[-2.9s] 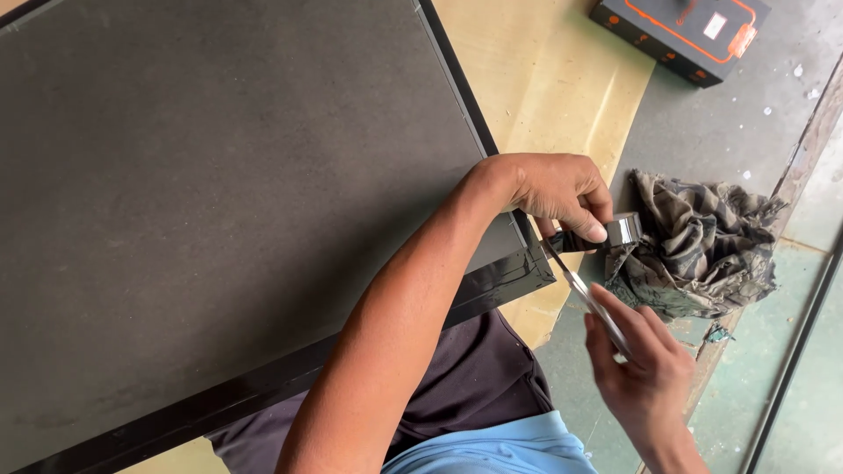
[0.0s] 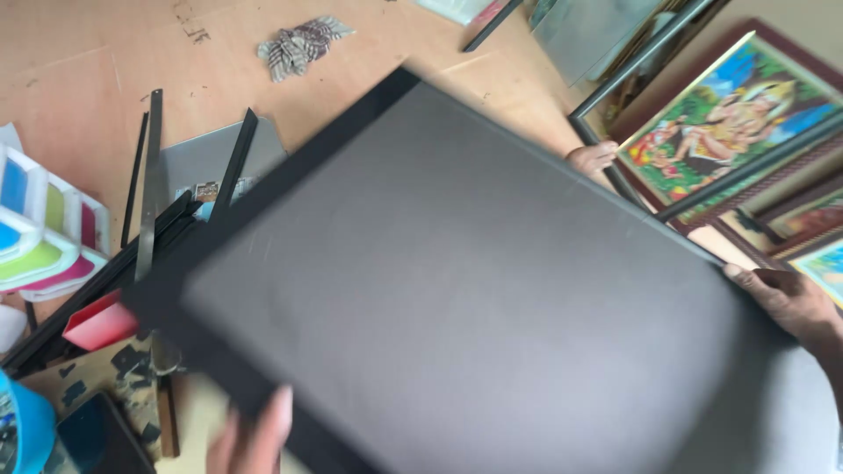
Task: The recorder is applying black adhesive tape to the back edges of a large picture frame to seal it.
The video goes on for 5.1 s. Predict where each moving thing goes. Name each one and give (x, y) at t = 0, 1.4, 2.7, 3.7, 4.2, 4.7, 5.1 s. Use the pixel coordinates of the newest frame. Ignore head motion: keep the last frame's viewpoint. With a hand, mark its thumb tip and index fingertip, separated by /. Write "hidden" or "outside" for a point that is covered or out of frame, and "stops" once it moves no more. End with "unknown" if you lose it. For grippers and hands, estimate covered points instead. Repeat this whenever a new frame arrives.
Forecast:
large black picture frame: (487, 303) (520, 326) (513, 329) stops
roll of black tape: hidden (309, 423) outside outside outside outside outside
right hand: (731, 273)/(744, 277) (400, 455)/(417, 385) outside outside outside outside outside

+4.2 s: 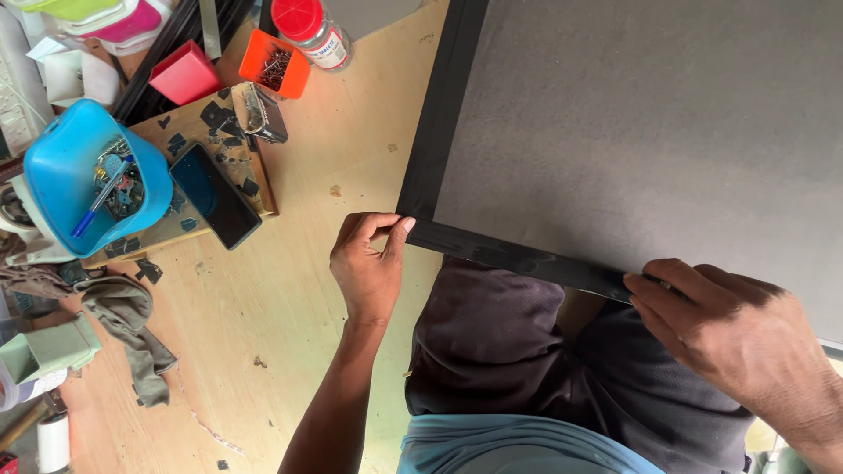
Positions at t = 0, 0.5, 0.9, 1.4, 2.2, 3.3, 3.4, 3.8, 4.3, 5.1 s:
roll of black tape: (665, 287) (660, 286) (660, 289) (663, 296) outside outside stops
left hand: (411, 220)/(399, 219) (414, 221)/(387, 209) (451, 252)/(409, 213) (636, 379)/(617, 293) (633, 373)/(643, 302) (678, 399)/(673, 314) (684, 405)/(674, 313) unknown
right hand: (648, 308)/(644, 289) (642, 308)/(642, 289) (628, 306)/(640, 296) (630, 309)/(639, 278) outside (715, 407)/(783, 343) (753, 406)/(837, 352) (784, 383)/outside outside (731, 429)/(748, 338)

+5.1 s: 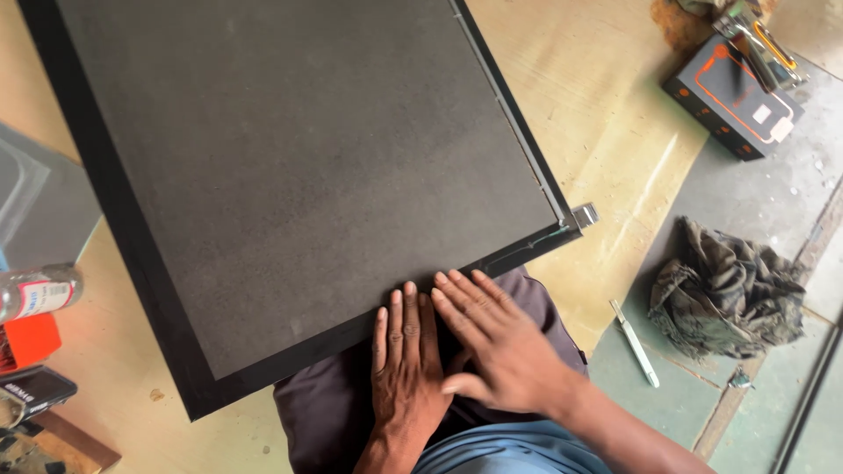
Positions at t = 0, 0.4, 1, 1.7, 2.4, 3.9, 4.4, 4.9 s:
roll of black tape: (584, 216) (584, 216) (584, 216) (618, 221) (617, 222) (266, 375) (313, 370) (351, 313)
white utility knife: (636, 345) (631, 340) (625, 333) (610, 306) (571, 265) hidden hidden hidden
left hand: (471, 351)/(422, 297) (464, 347)/(418, 294) (528, 219)/(515, 190) (590, 242)/(593, 239) (597, 247)/(608, 235) (289, 416)/(246, 356) (170, 410)/(173, 411) (132, 404)/(124, 414)
right hand: (461, 379)/(450, 287) (510, 294)/(544, 218) (620, 357)/(646, 345) (621, 335)/(623, 295) (578, 297)/(577, 267) (354, 377)/(352, 341) (352, 377)/(348, 342) (373, 302)/(360, 277)

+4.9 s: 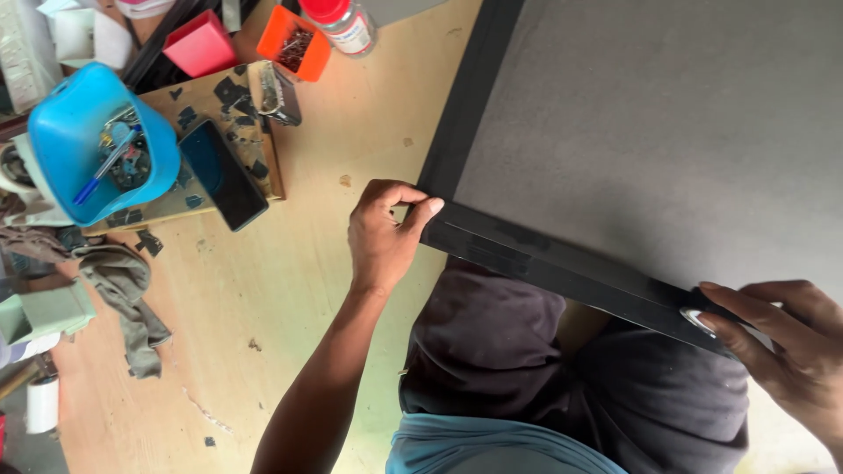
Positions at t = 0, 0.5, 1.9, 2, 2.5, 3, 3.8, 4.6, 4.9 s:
roll of black tape: (718, 320) (712, 301) (707, 293) (713, 291) outside outside outside outside outside
left hand: (440, 202)/(424, 204) (439, 206)/(425, 207) (640, 382)/(633, 286) (636, 378)/(642, 291) (625, 349)/(626, 271) (628, 344)/(627, 270) (646, 359)/(635, 274) (626, 344)/(633, 275) (630, 338)/(640, 275)
right hand: (707, 319)/(714, 288) (671, 312)/(676, 287) (659, 305)/(667, 280) (662, 304)/(664, 276) outside outside outside (817, 403)/outside outside

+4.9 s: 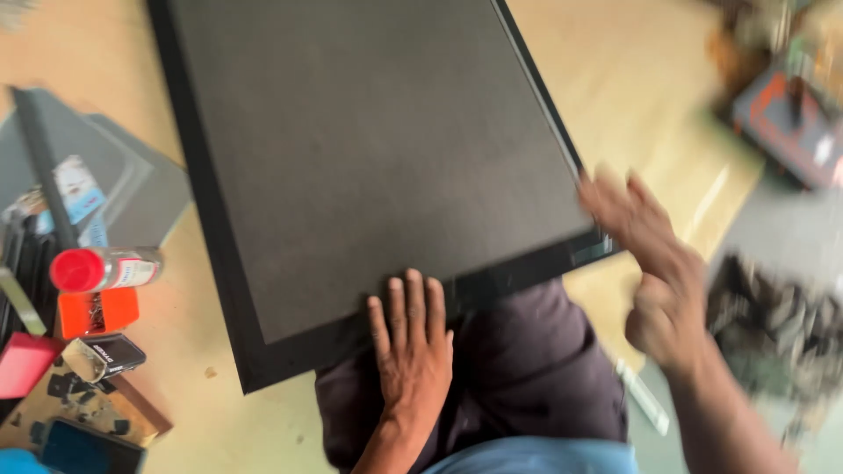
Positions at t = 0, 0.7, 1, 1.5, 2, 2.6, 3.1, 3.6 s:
large black picture frame: (369, 145) (369, 145) (369, 145) (369, 145) (369, 145) (369, 145) (395, 124) (391, 119)
roll of black tape: (675, 219) (675, 219) (675, 219) (639, 250) (659, 242) (652, 245) (505, 150) (106, 186)
white utility knife: (643, 398) (629, 377) (676, 319) (649, 333) (619, 297) (605, 278) hidden hidden
left hand: (447, 326)/(406, 282) (449, 329)/(458, 282) (602, 313)/(594, 245) (614, 274)/(605, 266) (630, 269)/(642, 270) (625, 270)/(634, 271) (514, 193)/(519, 138) (163, 182)/(155, 174)
right hand: (620, 307)/(600, 206) (628, 397)/(649, 381) (661, 345)/(663, 335) (649, 347)/(660, 323) (632, 331)/(636, 304) (617, 319)/(617, 289) (607, 311)/(626, 280) (707, 172)/(687, 157)

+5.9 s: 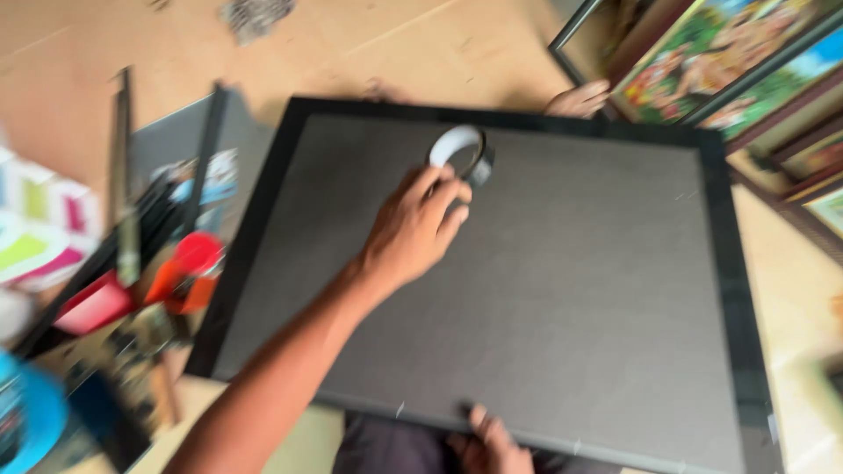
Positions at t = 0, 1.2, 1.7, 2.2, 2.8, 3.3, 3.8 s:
large black picture frame: (494, 276) (342, 316) stops
roll of black tape: (460, 157) (382, 455) (518, 421) (460, 410) (435, 416) (441, 416) (443, 410)
left hand: (468, 215)/(466, 200) (316, 462)/(319, 453) (187, 378)/(176, 383) (186, 376)/(176, 381) (182, 379)/(156, 371) (172, 374)/(199, 384) outside/(359, 394)
right hand: (486, 438)/(483, 418) outside/(392, 455) (517, 419)/(508, 391) (450, 429)/(447, 407) (428, 429)/(439, 426) (435, 430)/(445, 426) (437, 426)/(447, 424)

